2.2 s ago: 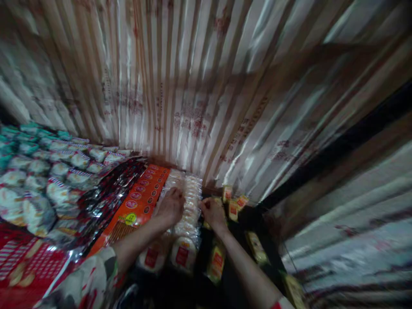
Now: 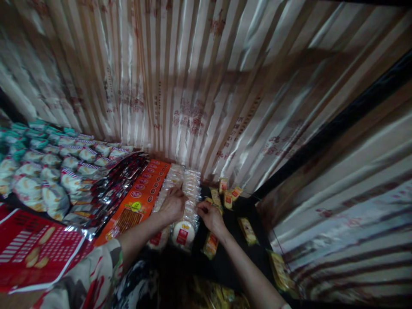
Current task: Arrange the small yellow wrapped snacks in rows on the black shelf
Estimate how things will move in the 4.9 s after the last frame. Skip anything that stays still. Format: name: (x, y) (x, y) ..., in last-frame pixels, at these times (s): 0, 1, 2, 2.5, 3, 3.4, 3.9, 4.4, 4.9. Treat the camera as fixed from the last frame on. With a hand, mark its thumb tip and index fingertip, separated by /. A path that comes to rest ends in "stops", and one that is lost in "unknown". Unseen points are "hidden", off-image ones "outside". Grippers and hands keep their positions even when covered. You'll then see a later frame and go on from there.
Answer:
left hand: (183, 204)/(187, 203) (184, 217)/(188, 216) (183, 221)/(188, 215) (171, 280)/(181, 266) (151, 273)/(161, 250) (150, 278)/(161, 253) (146, 291)/(160, 263) (149, 287)/(161, 258) outside/(180, 294)
right hand: (198, 209)/(197, 211) (199, 212)/(197, 215) (197, 230)/(196, 233) (195, 239)/(196, 233) (182, 285)/(177, 278) outside outside outside outside/(203, 291)

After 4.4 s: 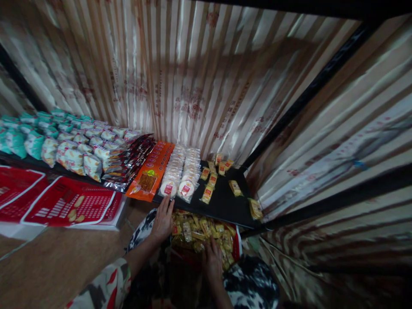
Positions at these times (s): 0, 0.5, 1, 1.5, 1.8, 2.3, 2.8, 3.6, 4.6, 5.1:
small yellow wrapped snack: hidden hidden (197, 235) (196, 241) (198, 242) (206, 215) (209, 199) (215, 161) (206, 159) (203, 158)
left hand: (167, 217)/(174, 201) (180, 230)/(189, 221) (184, 247)/(190, 236) (188, 246)/(194, 230) (191, 246)/(196, 239) (200, 214)/(199, 208) (203, 198)/(203, 187) (218, 166)/(217, 163) unknown
right hand: (205, 251)/(203, 244) (203, 235)/(204, 225) (204, 239)/(199, 233) (197, 246)/(193, 235) (197, 245)/(195, 234) (212, 213)/(209, 211) (216, 199)/(217, 195) (218, 164)/(216, 165) unknown

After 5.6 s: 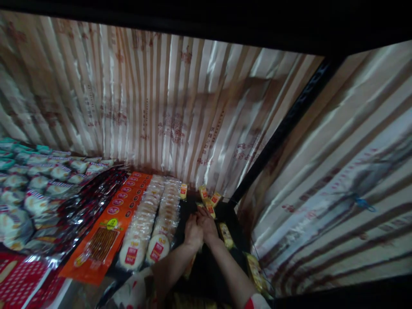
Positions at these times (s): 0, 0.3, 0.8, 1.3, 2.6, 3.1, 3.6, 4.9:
small yellow wrapped snack: hidden (195, 228) (194, 232) (190, 238) (189, 196) (186, 194) stops
small yellow wrapped snack: (189, 267) (193, 262) (200, 255) hidden (203, 251) stops
right hand: (198, 220)/(192, 214) (202, 226)/(197, 220) (204, 242)/(200, 235) (190, 239)/(191, 234) (190, 204)/(189, 200) unknown

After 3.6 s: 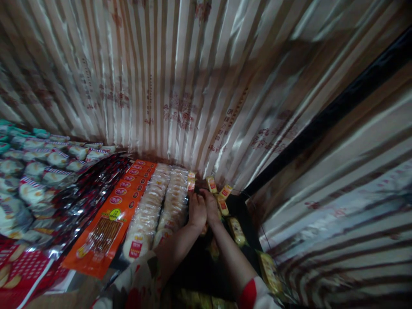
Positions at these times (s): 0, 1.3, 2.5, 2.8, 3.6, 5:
small yellow wrapped snack: hidden hidden (184, 192) (178, 190) (154, 192) (154, 192)
left hand: (201, 198)/(200, 192) (204, 242)/(210, 229) (185, 249)/(196, 237) (165, 243)/(175, 231) (143, 205)/(144, 196) (142, 264)/(138, 240)

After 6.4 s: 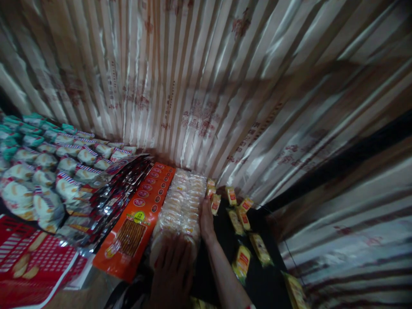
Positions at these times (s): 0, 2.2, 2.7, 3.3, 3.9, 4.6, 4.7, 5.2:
left hand: (191, 267)/(192, 246) (187, 258)/(189, 243) (188, 260)/(188, 242) (188, 267)/(189, 244) (187, 267)/(190, 245) (183, 267)/(184, 242) (182, 268)/(184, 243) (179, 274)/(181, 246)

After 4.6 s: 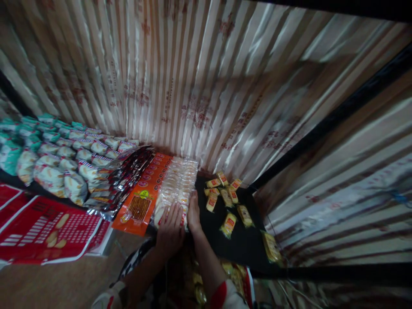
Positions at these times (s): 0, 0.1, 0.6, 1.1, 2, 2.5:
left hand: (183, 225)/(183, 208) (183, 225)/(183, 208) (180, 228)/(181, 209) (181, 285)/(187, 266) outside/(193, 294) outside
right hand: (195, 196)/(195, 190) (196, 197)/(197, 191) (210, 250)/(207, 236) (190, 283)/(187, 271) (191, 307)/(190, 292) outside

